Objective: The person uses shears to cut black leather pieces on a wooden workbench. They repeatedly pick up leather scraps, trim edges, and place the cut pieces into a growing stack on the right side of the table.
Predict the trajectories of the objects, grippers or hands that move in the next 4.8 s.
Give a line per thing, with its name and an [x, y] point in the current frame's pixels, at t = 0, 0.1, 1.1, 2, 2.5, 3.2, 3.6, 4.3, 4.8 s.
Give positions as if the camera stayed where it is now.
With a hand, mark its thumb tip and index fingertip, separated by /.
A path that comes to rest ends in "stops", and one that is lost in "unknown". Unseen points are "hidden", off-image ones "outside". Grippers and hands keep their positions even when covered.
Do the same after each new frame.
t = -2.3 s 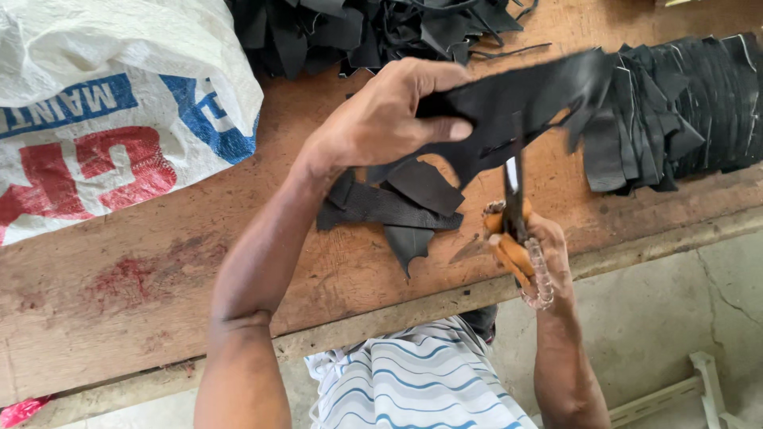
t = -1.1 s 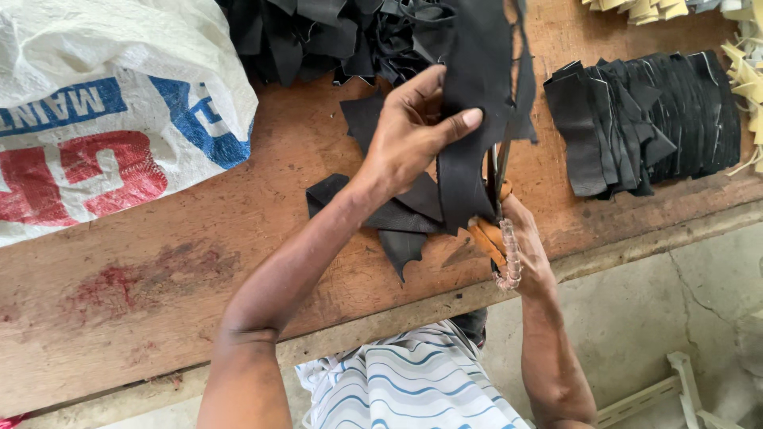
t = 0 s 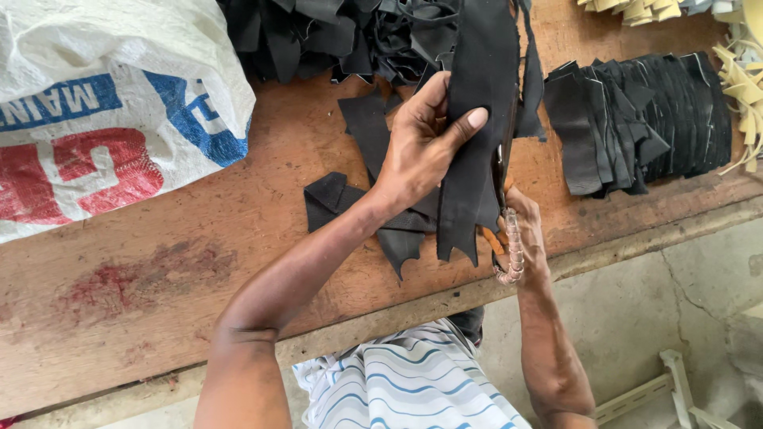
large shears with wrapped orange handles: [501, 200] [498, 200] [491, 190] [488, 202] [466, 180] [496, 208] [491, 211] stops
ragged black leather scrap with slits: [483, 113] [482, 114] [503, 97] [512, 139] [463, 132] [455, 131] [479, 116] [431, 58] hidden
left hand: [483, 113]/[484, 90] [478, 110]/[484, 93] [479, 119]/[490, 119] [474, 143]/[482, 141] [449, 141]/[453, 144] [417, 137]/[415, 121] [456, 130]/[447, 108] [444, 7]/[441, 4] unknown
right hand: [478, 202]/[480, 195] [477, 209]/[480, 207] [471, 202]/[467, 205] [466, 216]/[457, 213] [453, 194]/[444, 204] [482, 215]/[467, 212] [480, 217]/[463, 217] stops

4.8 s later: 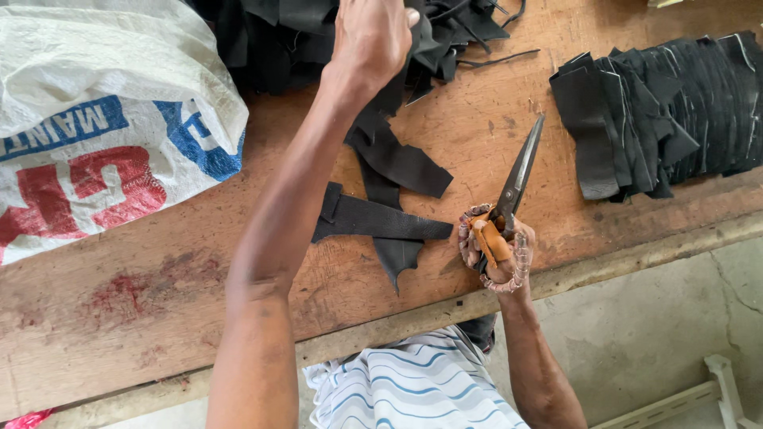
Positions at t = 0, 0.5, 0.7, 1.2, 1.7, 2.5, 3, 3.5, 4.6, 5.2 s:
large shears with wrapped orange handles: [504, 211] [503, 209] [503, 206] [502, 205] [499, 197] [501, 197] [502, 198] [501, 200] [508, 191] [506, 193]
wide black leather strip: hidden [438, 44] [435, 57] [456, 72] [457, 73] [461, 79] [465, 81] [467, 83] [477, 82] [483, 86]

